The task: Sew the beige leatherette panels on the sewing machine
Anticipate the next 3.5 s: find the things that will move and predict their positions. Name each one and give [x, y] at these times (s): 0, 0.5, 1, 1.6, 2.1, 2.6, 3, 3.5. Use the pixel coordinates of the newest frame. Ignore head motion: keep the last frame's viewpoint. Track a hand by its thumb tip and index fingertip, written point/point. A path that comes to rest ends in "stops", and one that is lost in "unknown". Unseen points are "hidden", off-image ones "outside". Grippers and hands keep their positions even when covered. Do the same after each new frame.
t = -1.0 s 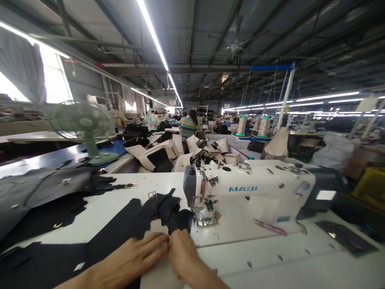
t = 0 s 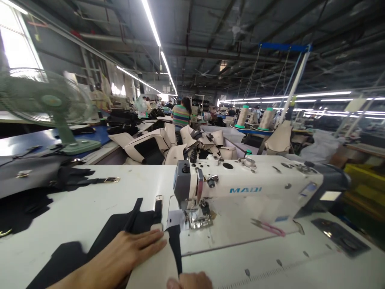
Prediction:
beige and black leatherette panel with buckle: [149, 263] [155, 267] stops
left hand: [146, 257]/[170, 241] [162, 258]/[180, 233] [161, 250]/[180, 234] stops

